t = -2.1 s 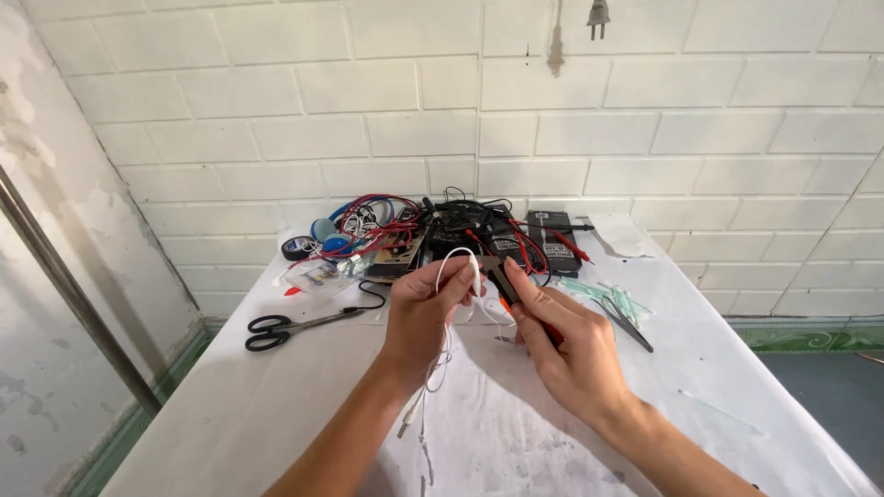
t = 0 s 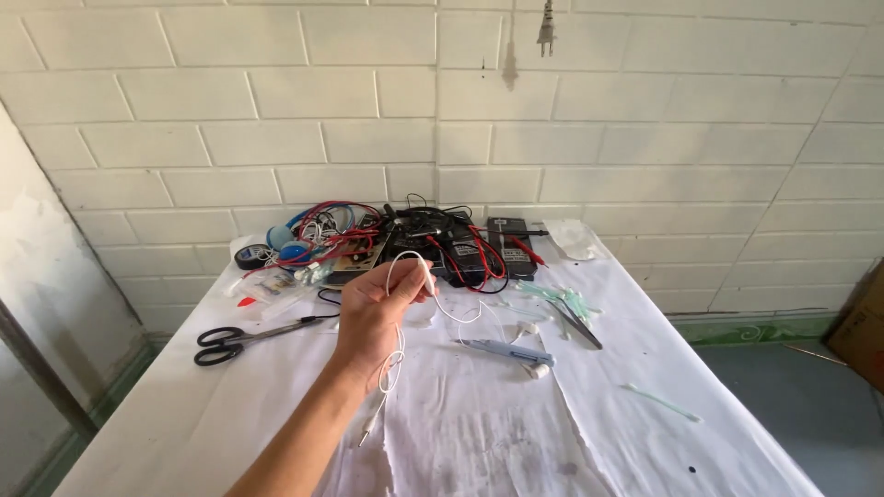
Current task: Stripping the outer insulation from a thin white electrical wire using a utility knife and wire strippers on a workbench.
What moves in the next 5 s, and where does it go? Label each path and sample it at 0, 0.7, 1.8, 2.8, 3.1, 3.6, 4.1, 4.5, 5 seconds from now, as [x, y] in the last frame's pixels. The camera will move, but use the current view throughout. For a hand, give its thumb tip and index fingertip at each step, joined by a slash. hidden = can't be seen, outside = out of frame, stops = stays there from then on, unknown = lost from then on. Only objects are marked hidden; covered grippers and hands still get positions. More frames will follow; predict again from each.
right hand: [788, 407]/[752, 304] [653, 369]/[645, 347] unknown

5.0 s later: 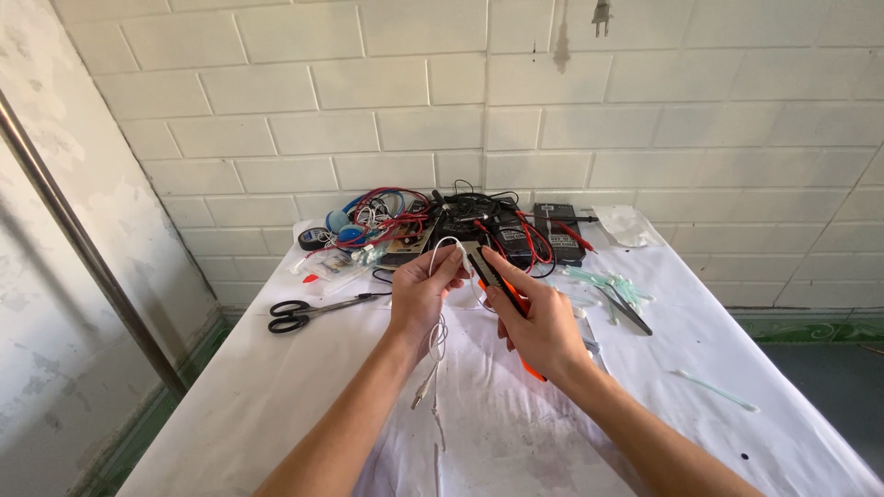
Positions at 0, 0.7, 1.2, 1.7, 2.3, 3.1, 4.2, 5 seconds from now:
white earphone cable: [446, 295] [447, 295] [444, 292] [428, 297] [458, 316] [449, 298] [449, 295] [440, 302]
orange and black utility knife: [512, 309] [512, 307] [513, 303] [528, 267] [526, 273] [533, 276] [537, 271] [560, 275]
small white oval plastic casing: [466, 261] [467, 260] [459, 252] [457, 246] [496, 265] [468, 243] [473, 241] [479, 258]
left hand: [462, 253]/[464, 250] [462, 252]/[463, 249] [455, 246]/[453, 232] [449, 246]/[440, 242] [498, 280]/[498, 261] [466, 249]/[471, 242] [471, 248]/[475, 242] [471, 255]/[477, 252]
right hand: [497, 294]/[490, 251] [500, 291]/[491, 250] [502, 290]/[492, 248] [520, 271]/[529, 234] [524, 262]/[511, 255] [513, 272]/[510, 265] [522, 264]/[515, 268] [537, 273]/[541, 264]

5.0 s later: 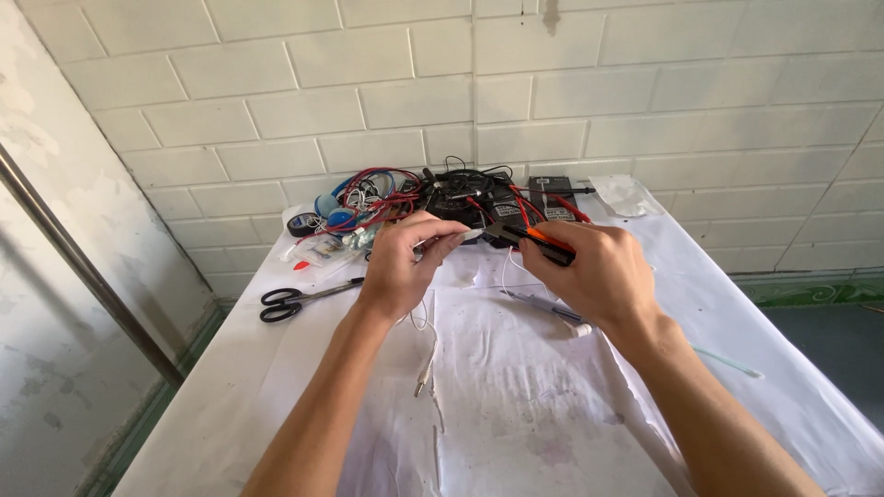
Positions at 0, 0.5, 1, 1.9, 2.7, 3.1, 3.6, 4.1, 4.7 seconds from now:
white earphone cable: [431, 283] [431, 288] [437, 295] [446, 288] [451, 289] [450, 291] [453, 292] [453, 295] [454, 303]
orange and black utility knife: [555, 248] [553, 252] [564, 262] [575, 253] [576, 260] [574, 258] [573, 259] [566, 271] [565, 262]
small white oval plastic casing: [470, 235] [471, 241] [481, 253] [488, 252] [488, 255] [486, 256] [489, 257] stops
left hand: [461, 232]/[468, 229] [461, 238]/[468, 234] [470, 251]/[477, 246] [478, 253]/[482, 247] [481, 263]/[479, 248] [478, 263]/[481, 251] [479, 265]/[483, 252] [487, 268]/[490, 255] [496, 275]/[493, 255]
right hand: [531, 248]/[535, 238] [531, 249]/[537, 236] [538, 265]/[535, 247] [552, 258]/[547, 249] [549, 263]/[545, 259] [546, 263]/[542, 259] [543, 263]/[540, 259] [547, 271]/[538, 267] [525, 271]/[526, 253]

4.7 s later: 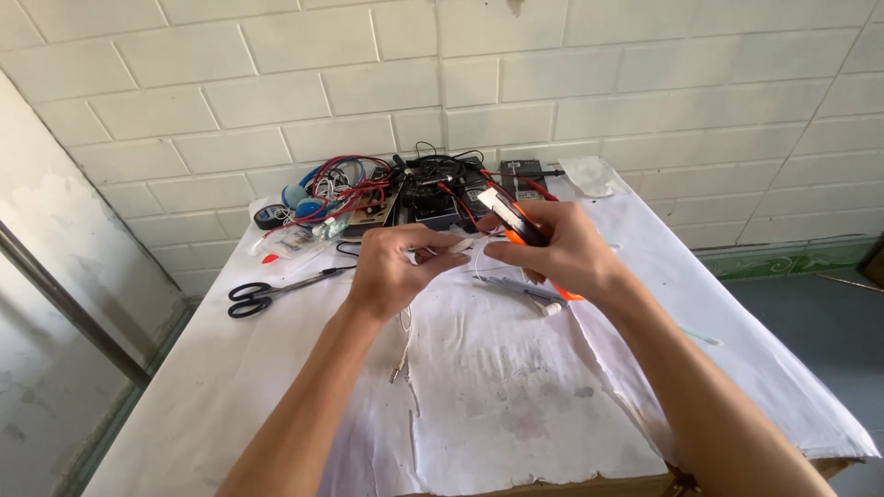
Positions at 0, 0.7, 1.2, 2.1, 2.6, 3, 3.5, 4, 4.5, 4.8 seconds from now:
white earphone cable: [417, 287] [408, 291] [410, 322] [389, 334] [389, 334] [389, 334] [389, 334] [389, 334] [415, 333] [440, 325]
orange and black utility knife: [533, 243] [530, 256] [524, 292] [481, 263] [557, 386] [584, 357] [560, 330] [618, 337] stops
small white oval plastic casing: [461, 246] [430, 220] [449, 276] [379, 218] [450, 302] [507, 369] stops
left hand: [466, 259]/[462, 239] [451, 236]/[450, 228] [454, 286]/[449, 283] [383, 199]/[389, 189] [449, 298]/[456, 285] [454, 270]/[435, 277] [432, 309]/[429, 315] [412, 358]/[422, 346] [441, 332]/[448, 326] [447, 345]/[448, 347]
right hand: [494, 254]/[494, 236] [491, 256]/[499, 259] [506, 310]/[522, 309] [473, 278]/[467, 254] [541, 379]/[518, 372] [564, 371]/[561, 352] [529, 348]/[526, 323] [460, 346]/[439, 327] [461, 353]/[476, 346] [503, 340]/[518, 335]

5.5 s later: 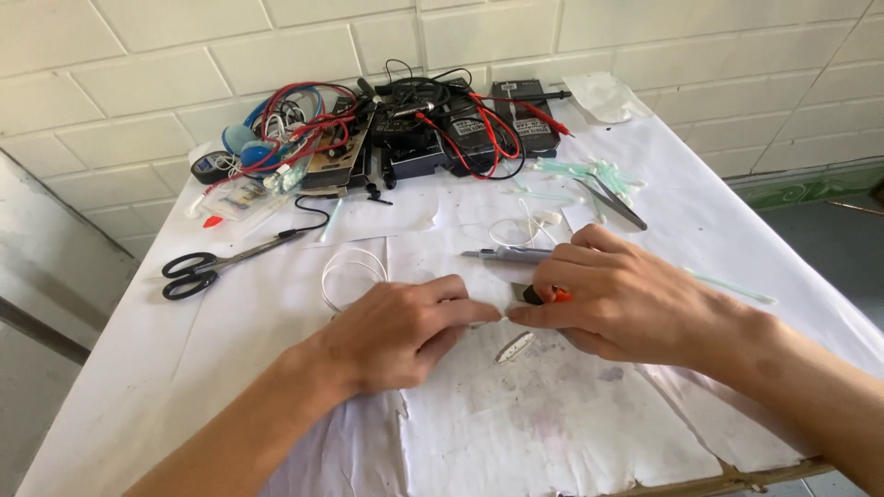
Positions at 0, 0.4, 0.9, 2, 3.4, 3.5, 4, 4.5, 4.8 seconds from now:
white earphone cable: [483, 322] [484, 340] [482, 316] [465, 326] [476, 338] [482, 342] [487, 346] [469, 331] [456, 329]
orange and black utility knife: [597, 306] [597, 306] [597, 306] [597, 306] [595, 160] stops
slim light blue craft knife: [519, 255] [519, 255] [519, 255] [519, 255] [519, 255] [519, 255] [530, 245] [613, 212] [515, 274]
left hand: [456, 327]/[495, 316] [449, 332]/[478, 312] [465, 362]/[502, 285] [462, 370]/[510, 296] [463, 370]/[509, 295] [464, 370]/[510, 294] [466, 382]/[509, 291] [462, 370]/[509, 296] [463, 372]/[509, 293]
right hand: [545, 307]/[509, 315] [506, 285]/[528, 284] [528, 275]/[524, 268] [641, 135]/[627, 127] [589, 157]/[587, 144] [635, 138]/[624, 132] [546, 242]/[544, 230] [651, 219]/[642, 214] [551, 275]/[527, 264]

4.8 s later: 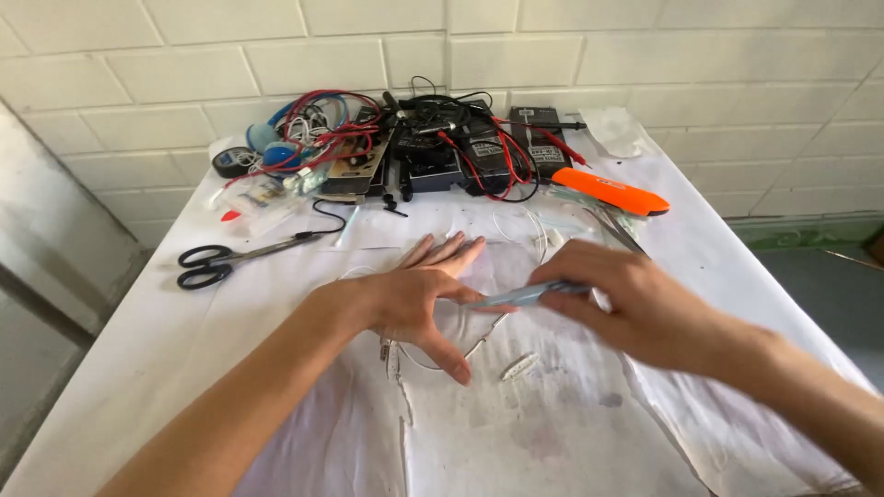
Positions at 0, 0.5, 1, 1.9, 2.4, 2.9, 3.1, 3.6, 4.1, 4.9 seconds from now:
slim light blue craft knife: [532, 293] [549, 319] [535, 322] [563, 302] [644, 267] [611, 283] [560, 296] [524, 338] [523, 337] [552, 332]
right hand: [559, 296]/[537, 284] [561, 336]/[527, 306] [530, 326]/[521, 319] [569, 270]/[560, 327] [624, 234]/[644, 307] [611, 242]/[600, 307] [571, 303]/[528, 272] [549, 344]/[517, 316] [548, 341]/[512, 320] [568, 339]/[522, 320]

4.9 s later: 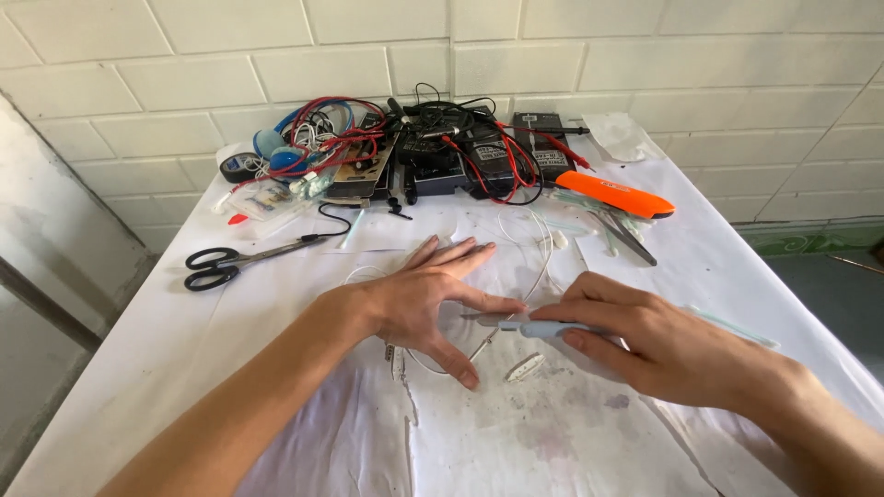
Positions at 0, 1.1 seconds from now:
right hand: [572, 341]/[526, 322] [561, 364]/[518, 317]

